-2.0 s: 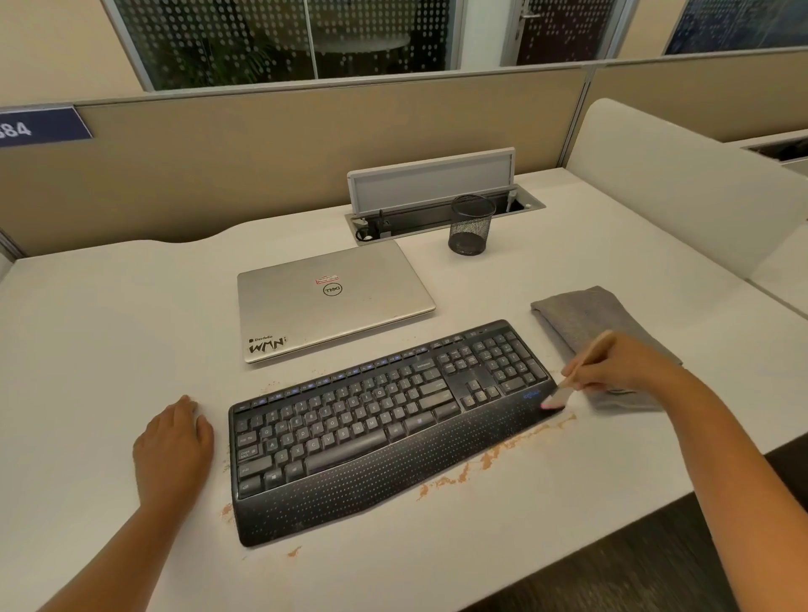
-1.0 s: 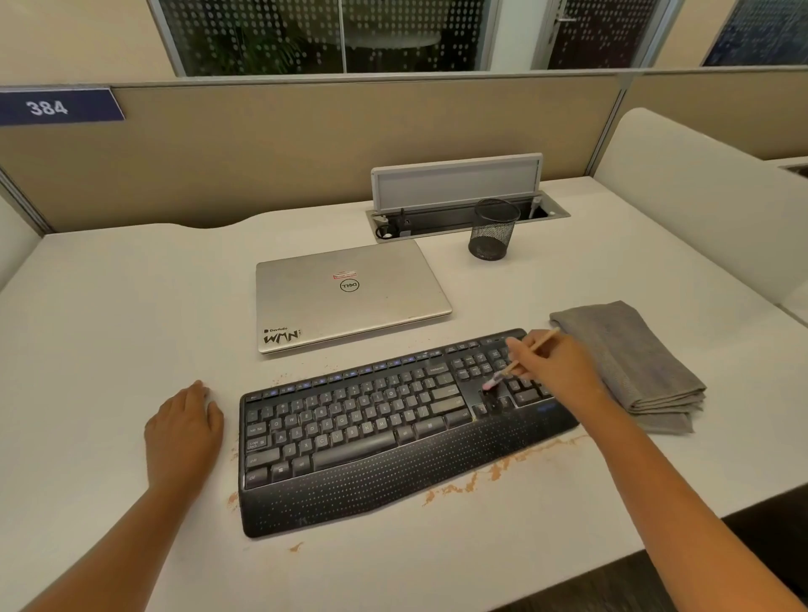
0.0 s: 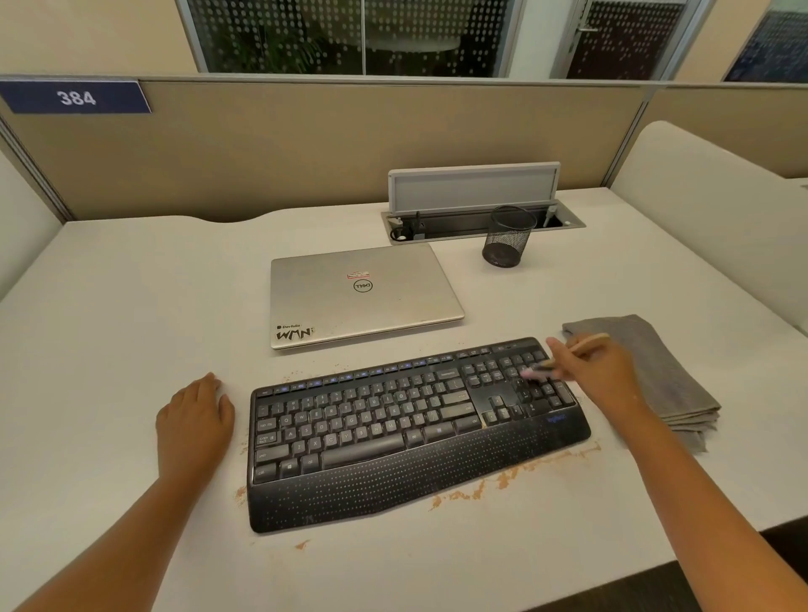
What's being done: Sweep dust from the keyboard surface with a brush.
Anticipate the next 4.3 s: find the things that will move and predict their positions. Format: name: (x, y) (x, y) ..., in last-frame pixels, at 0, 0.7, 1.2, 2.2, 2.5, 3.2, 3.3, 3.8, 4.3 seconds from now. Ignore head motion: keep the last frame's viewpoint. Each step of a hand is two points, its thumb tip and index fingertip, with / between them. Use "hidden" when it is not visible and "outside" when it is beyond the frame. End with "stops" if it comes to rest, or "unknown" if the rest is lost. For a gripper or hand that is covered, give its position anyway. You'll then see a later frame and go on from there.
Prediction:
wooden brush with pink bristles: (563, 358) (595, 358) (590, 389) (528, 429) (407, 472) (304, 519) (374, 507) (585, 468) (579, 363)
left hand: (216, 403)/(209, 388) (218, 403)/(210, 387) (217, 403)/(211, 387) (220, 402)/(212, 387) (223, 401)/(214, 387) (220, 404)/(214, 390) (221, 403)/(213, 388) (221, 405)/(212, 389) (277, 376)/(273, 363)
right hand: (549, 341)/(560, 366) (584, 330)/(586, 355) (585, 373)/(594, 391) (513, 415)/(515, 440) (383, 457)/(397, 482) (294, 522)/(286, 515) (374, 507)/(362, 506) (575, 474)/(563, 466) (572, 368)/(582, 361)

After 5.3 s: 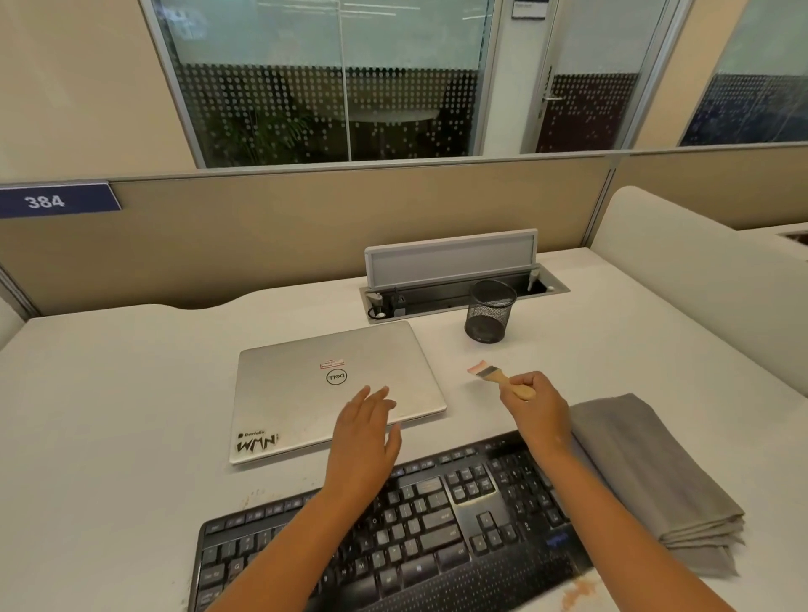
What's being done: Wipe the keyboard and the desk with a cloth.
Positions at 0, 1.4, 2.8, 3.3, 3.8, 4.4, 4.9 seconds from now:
wooden brush with pink bristles: (501, 380) (484, 373) stops
folded gray cloth: (656, 477) (656, 477) (662, 456) (719, 473) (647, 474) (517, 502) (507, 496)
left hand: (394, 424)/(393, 414) (429, 429)/(427, 421) (633, 443)/(631, 446) (669, 446)/(665, 409) (586, 417)/(553, 390) (351, 418)/(355, 415) (191, 534)/(180, 528)
right hand: (502, 384)/(512, 385) (524, 392)/(561, 372) (681, 418)/(704, 416) outside/(721, 446) (700, 467)/(642, 460) (454, 513)/(472, 441) (450, 490)/(479, 434)

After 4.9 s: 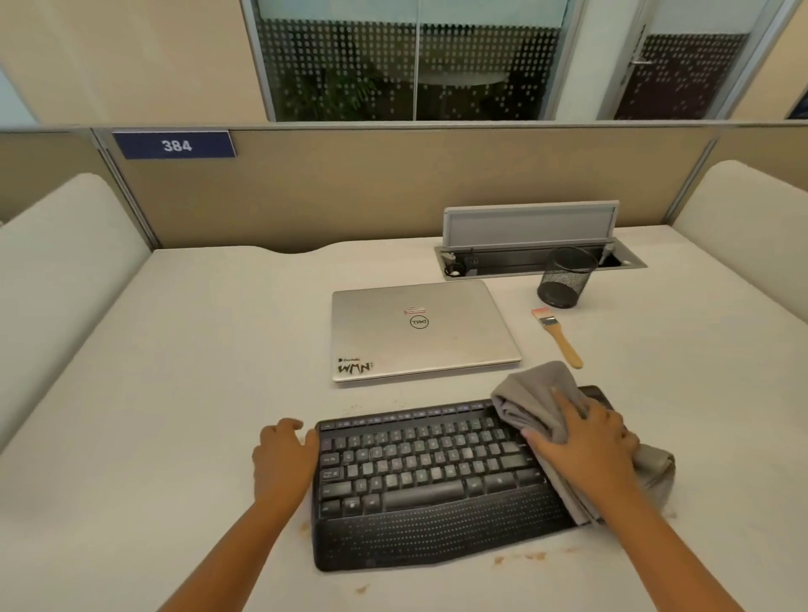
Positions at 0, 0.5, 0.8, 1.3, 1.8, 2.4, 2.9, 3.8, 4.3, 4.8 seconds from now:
black keyboard: (470, 474) (470, 474) (470, 474) (470, 474) (471, 476) (478, 455) (474, 452) (476, 405) (453, 342) (407, 337)
folded gray cloth: (581, 438) (445, 435) (348, 441) (493, 402) (605, 434) (593, 435) (447, 531) (364, 561) (343, 497) (441, 454)
left hand: (309, 429)/(297, 425) (302, 448)/(318, 453) (285, 443)/(303, 446) (304, 443)/(313, 452) (304, 422)/(319, 450) (316, 412)/(353, 425) (320, 402)/(352, 424) (310, 368)/(345, 387) (275, 330)/(315, 345) (230, 324)/(274, 335)
right hand: (529, 425)/(557, 383) (399, 416)/(408, 380) (302, 477)/(314, 425) (464, 386)/(471, 352) (567, 409)/(589, 378) (557, 413)/(575, 377) (417, 578)/(401, 509) outside/(308, 540) (286, 517)/(280, 469) (391, 419)/(406, 400)

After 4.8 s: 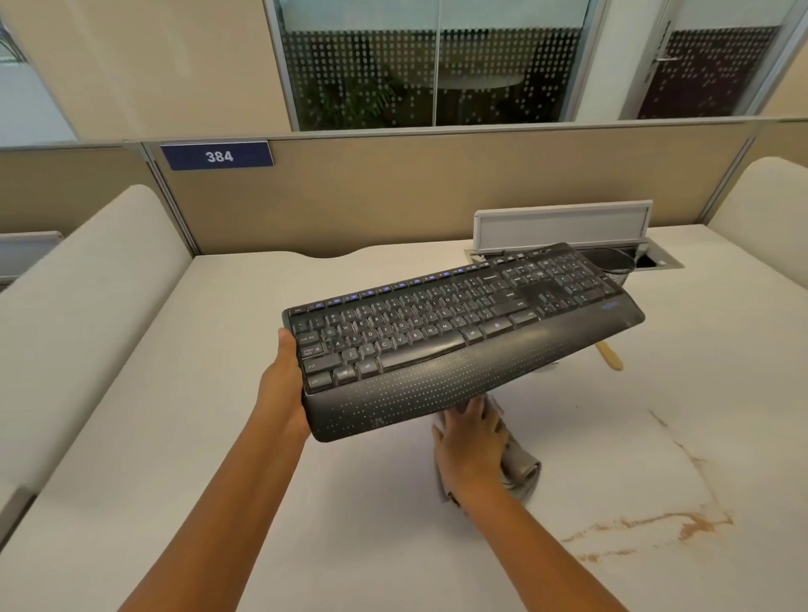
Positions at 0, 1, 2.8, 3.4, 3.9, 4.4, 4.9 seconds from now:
black keyboard: (461, 337) (463, 342) (470, 415) (462, 458) (457, 488) (466, 478) (463, 465)
folded gray cloth: (486, 454) (621, 433) (689, 536) (705, 428) (694, 434) outside outside
left hand: (289, 325)/(329, 335) (307, 332)/(341, 341) (321, 391)/(351, 407) unknown
right hand: (435, 419)/(449, 400) (585, 409)/(609, 391) (643, 549)/(652, 492) (664, 418)/(672, 382) (662, 422)/(679, 397) outside (807, 477)/outside

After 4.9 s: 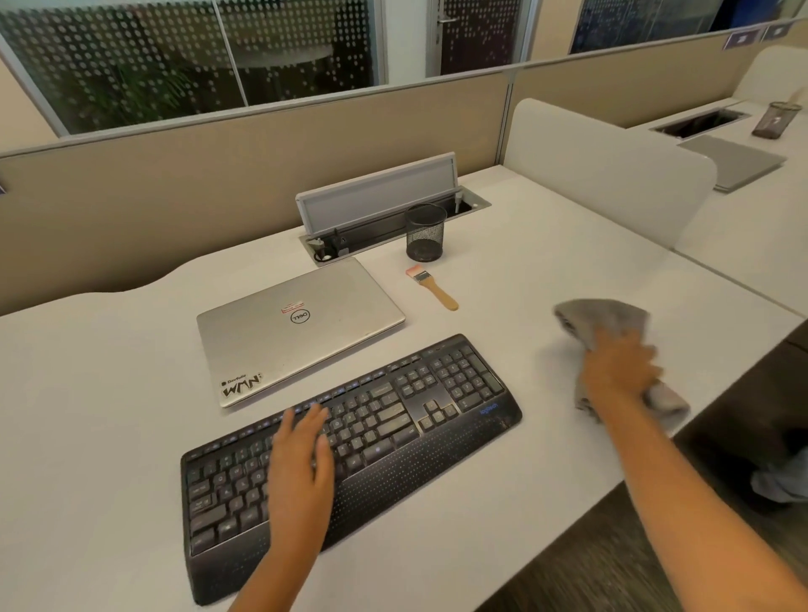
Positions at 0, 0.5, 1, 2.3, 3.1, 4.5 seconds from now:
folded gray cloth: (616, 357) (656, 364) (733, 391) (592, 335) (564, 332) (555, 331)
left hand: (325, 434)/(328, 406) (406, 411)/(407, 392) (437, 405)/(437, 383) (553, 407)/(540, 383) (545, 415)/(542, 390) (521, 368)/(509, 351)
right hand: (586, 346)/(594, 330) (623, 353)/(630, 331) (688, 375)/(704, 355) (548, 344)/(549, 312) (560, 305)/(549, 294) (529, 310)/(544, 286)

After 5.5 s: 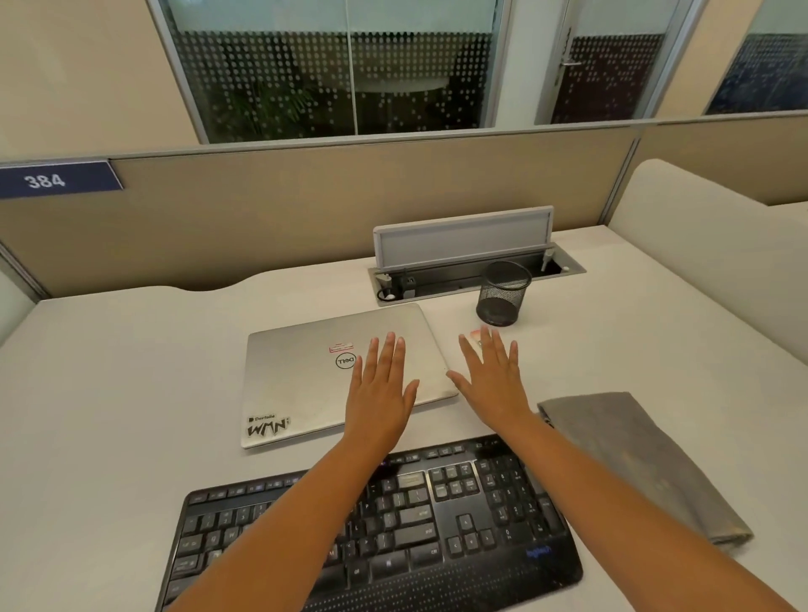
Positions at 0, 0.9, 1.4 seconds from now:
wooden brush with pink bristles: (478, 334) (489, 361) (504, 319)
right hand: (446, 364)/(464, 337) (499, 376)/(512, 349) (528, 311)/(525, 296)

